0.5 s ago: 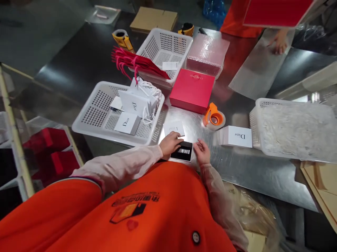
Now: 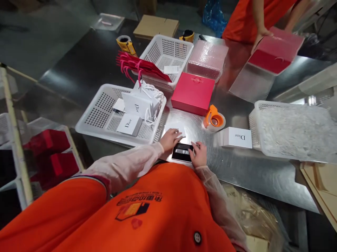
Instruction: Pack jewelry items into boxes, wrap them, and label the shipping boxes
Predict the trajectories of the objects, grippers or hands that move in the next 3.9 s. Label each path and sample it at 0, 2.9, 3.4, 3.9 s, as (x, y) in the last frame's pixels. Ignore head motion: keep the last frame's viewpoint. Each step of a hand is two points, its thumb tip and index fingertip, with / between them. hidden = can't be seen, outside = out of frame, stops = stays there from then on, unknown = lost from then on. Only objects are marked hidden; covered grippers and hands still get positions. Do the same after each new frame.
white Dior box with black lining: (183, 153) (243, 128) stops
white Dior box lid: (175, 131) (249, 125) stops
white Dior box with black lining: (130, 126) (139, 117) (187, 163) (199, 150)
white Dior box lid: (127, 123) (137, 115) (180, 158) (179, 133)
left hand: (179, 139)/(181, 135) (141, 123)/(132, 107) (172, 166)/(182, 132) (188, 141)/(191, 132)
right hand: (190, 150)/(190, 144) (182, 134)/(183, 128) (188, 173)/(192, 145) (198, 158)/(203, 143)

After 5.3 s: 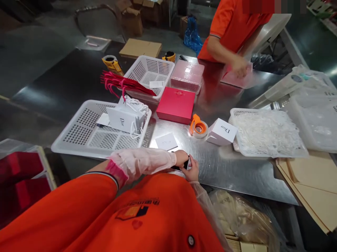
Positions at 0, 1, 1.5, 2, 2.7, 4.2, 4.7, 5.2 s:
white Dior box with black lining: (182, 165) (181, 159) (182, 159) (180, 162) (179, 163) (178, 159) stops
small dark lipstick carton: hidden hidden hidden (102, 122) (179, 162) hidden hidden hidden
left hand: (182, 164)/(183, 162) (169, 142)/(169, 140) (101, 110)/(97, 108) (103, 126)/(102, 127) (174, 163)/(175, 162) (170, 158)/(173, 152) stops
right hand: (182, 166)/(189, 155) (182, 163)/(191, 154) (184, 162)/(192, 153) (183, 167)/(190, 155) (181, 167)/(187, 154) (173, 162)/(171, 159) (175, 159)/(174, 159) (175, 159)/(173, 158)

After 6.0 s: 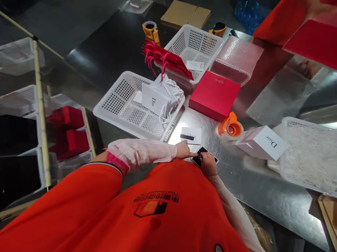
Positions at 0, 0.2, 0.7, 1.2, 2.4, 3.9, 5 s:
white Dior box lid: (191, 136) (191, 136) (191, 136) (191, 136) (191, 136) (205, 163) (204, 158)
black foam strip: (187, 137) (187, 137) (187, 137) (187, 137) (207, 156) hidden hidden
left hand: (187, 155)/(194, 156) (190, 157)/(195, 156) (190, 160)/(194, 158) (189, 159)/(195, 158) (201, 155)/(206, 153) (194, 170)/(210, 160) (202, 163)/(202, 147)
right hand: (202, 157)/(199, 156) (202, 157)/(200, 156) (201, 159)/(200, 154) (204, 159)/(205, 162) (207, 161)/(211, 162) unknown

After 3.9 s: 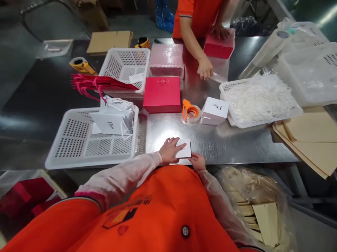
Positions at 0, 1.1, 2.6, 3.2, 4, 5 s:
white Dior box with black lining: hidden (181, 150) (174, 148) (169, 154) (175, 152) (178, 147)
white Dior box lid: (183, 149) (181, 145) (163, 153) (157, 159) (167, 154) (173, 146)
left hand: (177, 160)/(186, 144) (180, 150)/(175, 137) (176, 169)/(162, 127) (169, 173)/(156, 131) (175, 149)/(168, 127) (180, 145)/(174, 135)

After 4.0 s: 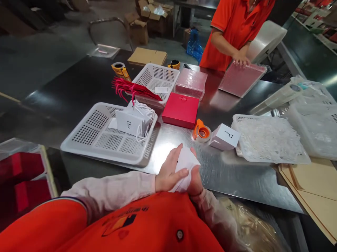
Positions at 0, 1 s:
white Dior box lid: (178, 169) (182, 162)
right hand: (196, 163)/(189, 150) (196, 149)/(180, 154)

